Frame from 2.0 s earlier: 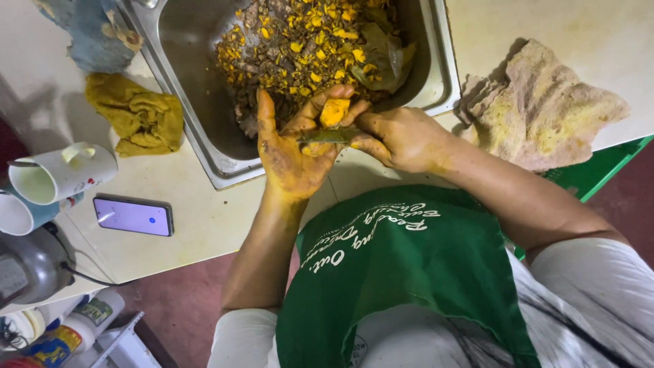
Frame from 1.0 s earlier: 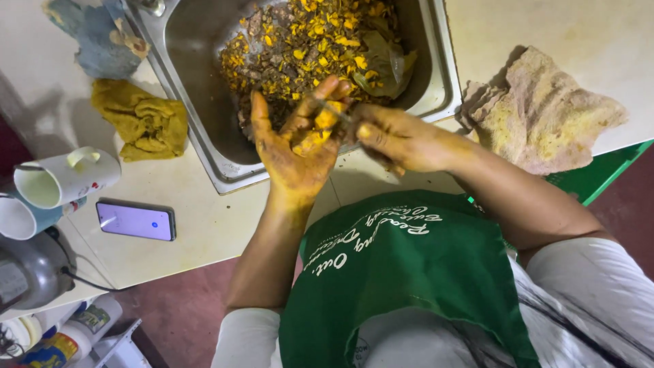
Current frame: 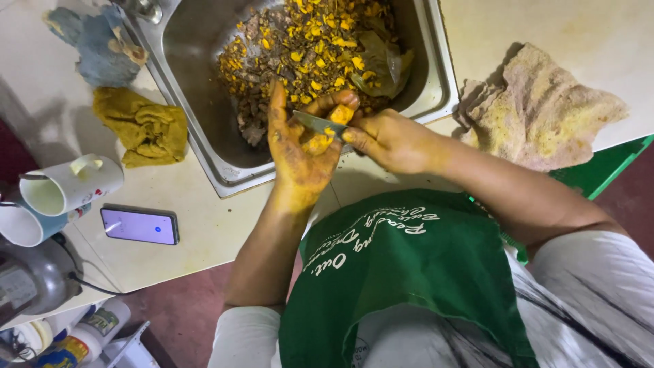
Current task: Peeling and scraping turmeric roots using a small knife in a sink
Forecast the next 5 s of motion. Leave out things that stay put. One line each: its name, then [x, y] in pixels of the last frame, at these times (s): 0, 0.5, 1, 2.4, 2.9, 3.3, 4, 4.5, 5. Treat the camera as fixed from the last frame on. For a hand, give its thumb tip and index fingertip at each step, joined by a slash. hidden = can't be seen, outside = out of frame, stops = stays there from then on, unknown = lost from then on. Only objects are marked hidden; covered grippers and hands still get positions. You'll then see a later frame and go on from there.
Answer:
small knife: [329, 128] [341, 119] [328, 123] [327, 103] [368, 83] [359, 117] [365, 87] [344, 142] [335, 136]
large peeled orange turmeric root: [331, 124] [320, 118] [328, 110] [331, 114] [324, 107] [329, 116] [311, 117] [314, 115] [307, 117]
left hand: [274, 85]/[343, 93] [262, 79]/[331, 82] [276, 65]/[339, 86] [265, 88]/[344, 69] [256, 75]/[329, 69] [270, 74]/[349, 89] [260, 76]/[307, 95] [275, 69]/[319, 85] [267, 87]/[299, 102]
right hand: [345, 138]/[361, 153] [355, 124]/[364, 112] [349, 129]/[370, 158] [344, 129]/[356, 130] [370, 96]/[388, 97] [367, 124]/[380, 108] [363, 128]/[379, 127] [361, 153]/[371, 129] [349, 145]/[363, 134]

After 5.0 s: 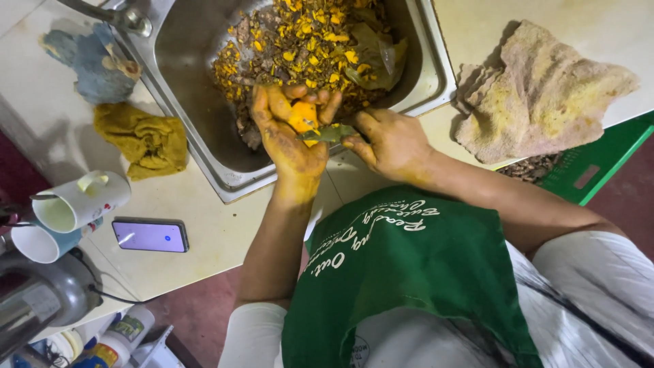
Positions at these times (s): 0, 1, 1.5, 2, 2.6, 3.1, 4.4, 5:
small knife: [332, 134] [311, 123] [320, 125] [318, 115] [327, 101] [359, 92] [430, 71] [435, 70]
large peeled orange turmeric root: [301, 118] [285, 111] [295, 112] [293, 106] [318, 116] [326, 107] hidden hidden
left hand: [259, 91]/[292, 103] [231, 89]/[263, 97] [242, 92]/[275, 96] [237, 78]/[284, 71] [271, 84]/[313, 87] [286, 74]/[308, 100] outside [401, 166]/[400, 150]
right hand: [347, 143]/[361, 129] [332, 133]/[336, 145] [334, 135]/[346, 137] [329, 128]/[348, 123] [341, 114]/[351, 111] [343, 110]/[361, 92] [423, 82]/[421, 81] [413, 83]/[420, 83]

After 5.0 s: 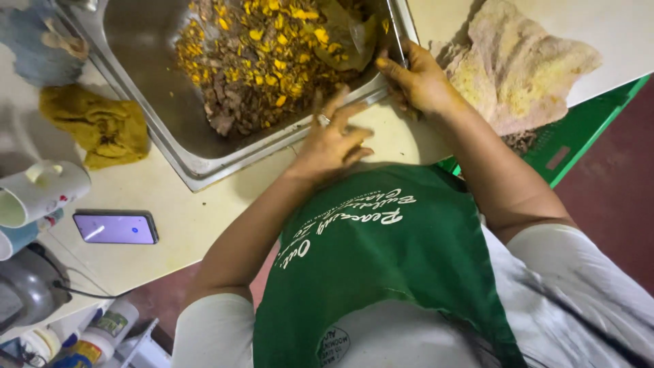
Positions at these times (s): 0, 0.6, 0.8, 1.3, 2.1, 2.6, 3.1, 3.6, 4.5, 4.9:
small knife: [399, 46] [397, 46] [395, 42] [392, 30] [390, 36] [382, 31] [381, 30] [376, 31] [387, 66] [392, 56]
pile of turmeric roots and peelings: [264, 59] [264, 59] [264, 59] [246, 48] [268, 46] [235, 13] [236, 22] [247, 37] [230, 81] [230, 81]
left hand: [369, 149]/[367, 132] [239, 75]/[227, 72] [279, 82]/[221, 43] [288, 100]/[277, 44] [237, 18]/outside [266, 68]/[264, 46] [270, 62]/[290, 37] [224, 49]/[218, 14] [258, 111]/[247, 104] [250, 129]/[246, 115]
right hand: [377, 61]/[384, 61] [380, 64]/[381, 63] [376, 62]/[379, 42] [376, 59]/[381, 31] [376, 62]/[380, 45] [374, 60]/[373, 41] [376, 60]/[374, 44] [372, 61]/[372, 51] [374, 82]/[378, 65] [377, 76]/[382, 62]

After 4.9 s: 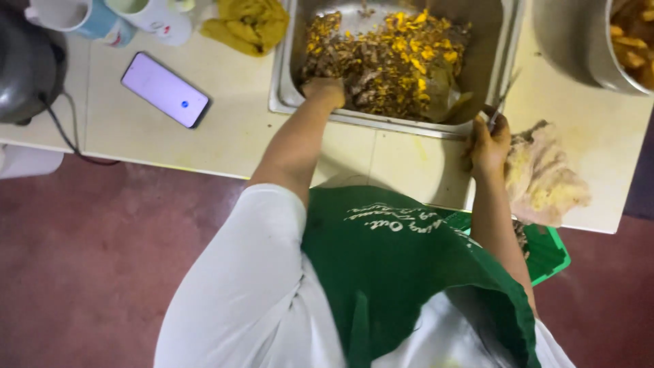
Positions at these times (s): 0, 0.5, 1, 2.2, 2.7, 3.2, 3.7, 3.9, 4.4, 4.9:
small knife: [501, 104] [521, 97] [463, 87] [449, 61] [427, 74] [402, 86] [391, 87] [392, 85] [406, 73] [400, 80]
small brown-skinned turmeric root: hidden hidden [409, 64] [424, 65] [399, 79] [410, 71] [401, 76] [398, 79] [402, 87] [409, 81]
left hand: [338, 100]/[335, 89] [349, 89]/[345, 78] [407, 74]/[412, 50] [428, 59]/[422, 53] [398, 76]/[406, 75] [405, 69]/[412, 62] [395, 74]/[402, 66] [393, 79]/[398, 68] [404, 81]/[410, 71] [402, 78]/[407, 73]
right hand: [481, 112]/[487, 106] [502, 112]/[508, 103] [475, 87]/[464, 94] [422, 75]/[425, 70] [422, 91]/[430, 80] [407, 104]/[427, 65] [399, 107]/[412, 76] [401, 104]/[411, 74] [414, 94]/[421, 65] [414, 100]/[421, 69]

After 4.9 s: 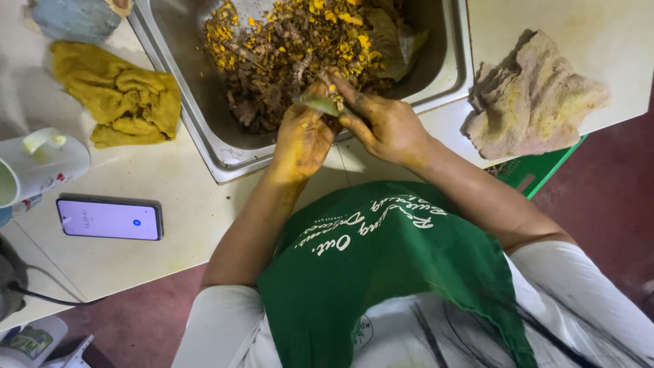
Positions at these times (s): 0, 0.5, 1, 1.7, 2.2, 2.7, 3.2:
small knife: [322, 104] [321, 99] [314, 98] [314, 110] [323, 91] [319, 107] [319, 86]
small brown-skinned turmeric root: [334, 96] [338, 94] [333, 100] [335, 105] [342, 114] [341, 111] [338, 104]
left hand: [323, 98]/[328, 88] [323, 86]/[328, 77] [322, 100]/[325, 95] [321, 106]/[329, 91] [339, 113]/[344, 104] [334, 103]/[341, 98] [340, 108]/[346, 96]
right hand: [347, 119]/[339, 82] [345, 119]/[336, 80] [337, 116]/[331, 73] [341, 125]/[334, 73] [342, 108]/[335, 70] [345, 124]/[344, 65] [338, 108]/[343, 85]

